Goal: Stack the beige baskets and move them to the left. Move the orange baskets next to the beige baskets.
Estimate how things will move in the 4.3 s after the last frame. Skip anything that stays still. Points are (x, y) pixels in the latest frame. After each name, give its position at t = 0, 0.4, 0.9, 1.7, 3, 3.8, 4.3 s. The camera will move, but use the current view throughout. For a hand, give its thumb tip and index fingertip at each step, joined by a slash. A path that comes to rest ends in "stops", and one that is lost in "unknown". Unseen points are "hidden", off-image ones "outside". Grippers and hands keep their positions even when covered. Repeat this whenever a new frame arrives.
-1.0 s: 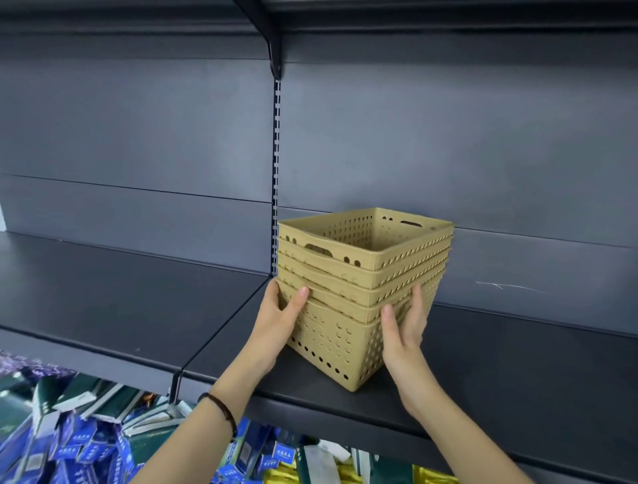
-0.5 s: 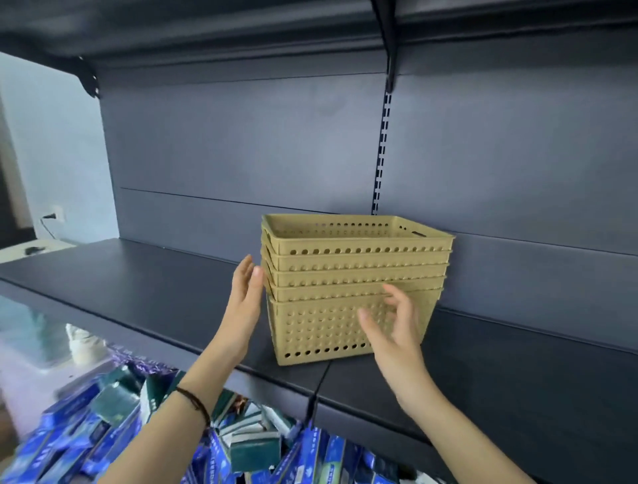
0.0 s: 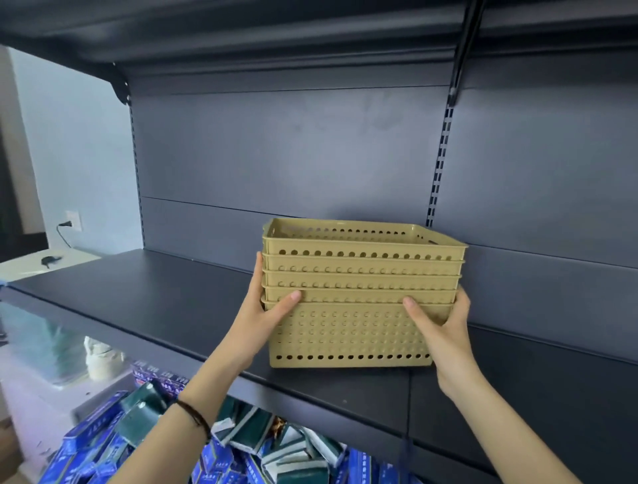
stack of beige perforated baskets: (361, 294) (205, 260) (132, 245) (132, 229) (187, 236) stops
left hand: (302, 290)/(270, 251) (152, 251)/(142, 225) (96, 241)/(106, 224) (109, 227)/(120, 216) (350, 393)/(356, 380) outside outside
right hand: (405, 298)/(443, 273) (258, 268)/(303, 245) (170, 253)/(226, 235) (161, 239)/(204, 228) outside/(524, 438) outside unknown

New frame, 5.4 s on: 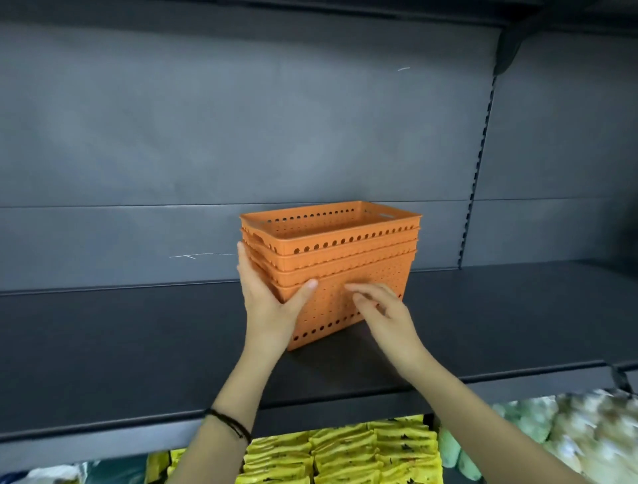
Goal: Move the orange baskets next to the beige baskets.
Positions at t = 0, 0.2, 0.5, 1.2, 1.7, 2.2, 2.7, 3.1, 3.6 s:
stack of orange perforated baskets: (329, 269) (326, 268) (315, 262) (257, 289) outside outside outside outside outside
left hand: (320, 280)/(243, 240) (282, 278)/(240, 247) (246, 266)/(232, 270) (139, 281)/(142, 272) outside unknown
right hand: (354, 295)/(341, 286) (399, 275)/(414, 262) (389, 264)/(414, 246) (304, 265)/(330, 237) outside outside outside outside outside

